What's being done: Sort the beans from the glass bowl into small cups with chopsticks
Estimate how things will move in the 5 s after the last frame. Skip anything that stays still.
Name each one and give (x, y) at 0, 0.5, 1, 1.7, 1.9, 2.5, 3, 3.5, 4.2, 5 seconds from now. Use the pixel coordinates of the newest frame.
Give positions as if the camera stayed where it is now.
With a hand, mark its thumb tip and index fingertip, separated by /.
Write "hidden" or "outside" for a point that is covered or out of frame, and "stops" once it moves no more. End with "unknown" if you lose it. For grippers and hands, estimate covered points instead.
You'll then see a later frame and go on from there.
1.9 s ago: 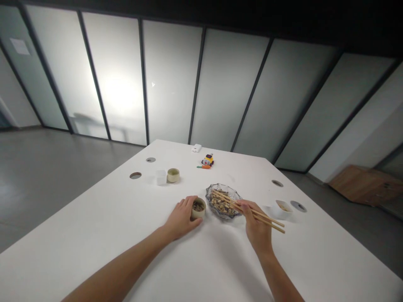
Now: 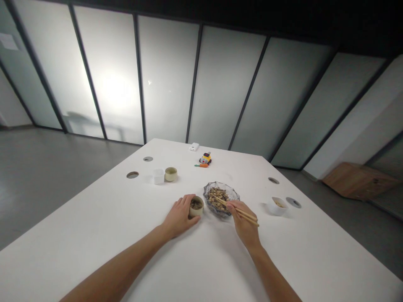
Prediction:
pair of wooden chopsticks: (237, 211) (241, 211) (245, 211) (235, 212) stops
right hand: (230, 204)/(226, 205) (233, 203)/(229, 204) (240, 204)/(234, 206) (228, 207)/(224, 208) stops

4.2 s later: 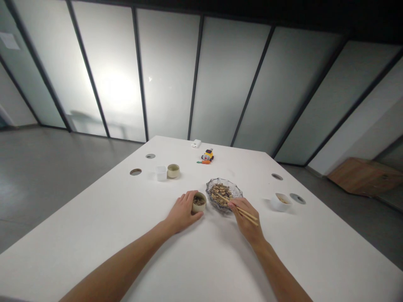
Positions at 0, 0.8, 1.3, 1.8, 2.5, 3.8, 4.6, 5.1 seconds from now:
pair of wooden chopsticks: (237, 208) (239, 208) (243, 207) (231, 201) (250, 202) (243, 203) (238, 200) (243, 200)
right hand: (230, 204)/(228, 206) (232, 203)/(228, 204) (237, 201)/(232, 203) (225, 197)/(221, 198) (245, 194)/(239, 197) (238, 197)/(234, 200) (232, 196)/(229, 195) (239, 193)/(234, 196)

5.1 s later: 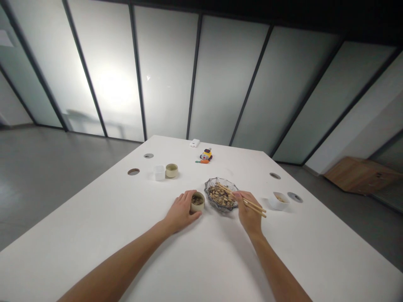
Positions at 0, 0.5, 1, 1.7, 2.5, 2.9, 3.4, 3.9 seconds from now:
pair of wooden chopsticks: (241, 200) (242, 203) (247, 202) (241, 203) (253, 199) (242, 203) (240, 203) (249, 201)
right hand: (237, 193)/(232, 195) (240, 197)/(234, 200) (242, 195)/(237, 198) (235, 199)/(231, 200) (254, 192)/(247, 195) (244, 196)/(237, 200) (234, 200)/(231, 200) (244, 195)/(240, 198)

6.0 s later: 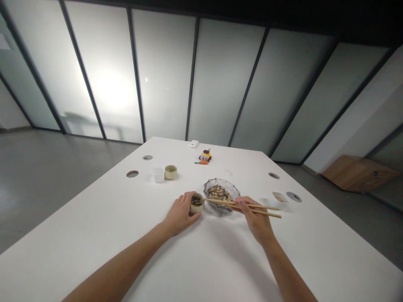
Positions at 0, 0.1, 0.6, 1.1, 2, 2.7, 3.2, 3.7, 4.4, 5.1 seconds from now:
pair of wooden chopsticks: (242, 206) (243, 205) (246, 204) (246, 204) (250, 204) (246, 205) (249, 204) (249, 204) (252, 203) (244, 207)
right hand: (238, 200)/(233, 203) (240, 198)/(234, 203) (241, 198)/(237, 202) (240, 199)/(237, 202) (247, 196)/(239, 200) (240, 199)/(236, 203) (243, 198)/(239, 201) (243, 198)/(238, 202) (247, 196)/(241, 200) (241, 198)/(234, 203)

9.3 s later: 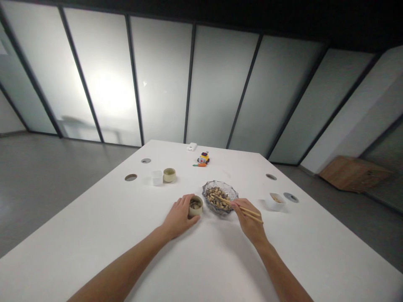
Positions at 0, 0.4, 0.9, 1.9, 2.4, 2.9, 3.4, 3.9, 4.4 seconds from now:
right hand: (233, 203)/(229, 206) (238, 201)/(233, 204) (238, 200)/(232, 205) (230, 204)/(226, 206) (236, 202)/(231, 204) (236, 204)/(229, 207) (232, 204)/(228, 207) (243, 201)/(235, 204) (239, 202)/(233, 206)

